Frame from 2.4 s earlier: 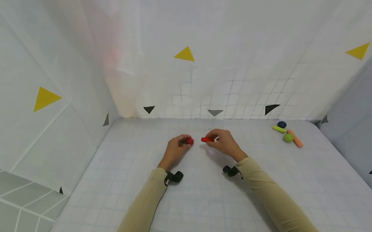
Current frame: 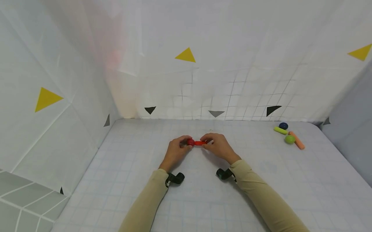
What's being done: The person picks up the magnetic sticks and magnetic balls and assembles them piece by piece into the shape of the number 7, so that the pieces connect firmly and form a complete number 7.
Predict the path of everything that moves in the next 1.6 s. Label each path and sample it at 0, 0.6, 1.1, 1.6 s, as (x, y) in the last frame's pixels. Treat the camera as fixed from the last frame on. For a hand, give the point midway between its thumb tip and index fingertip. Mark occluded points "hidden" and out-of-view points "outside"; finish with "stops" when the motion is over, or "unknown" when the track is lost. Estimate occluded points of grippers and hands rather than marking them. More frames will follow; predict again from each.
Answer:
right hand: (206, 143) (222, 139) (240, 134) (252, 131)

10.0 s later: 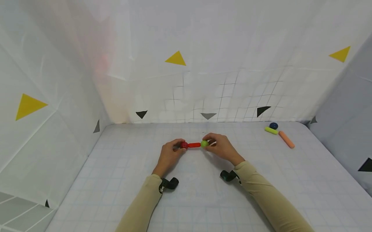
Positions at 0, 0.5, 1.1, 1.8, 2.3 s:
right hand: (208, 145) (208, 145) (209, 146) (216, 144) (238, 139)

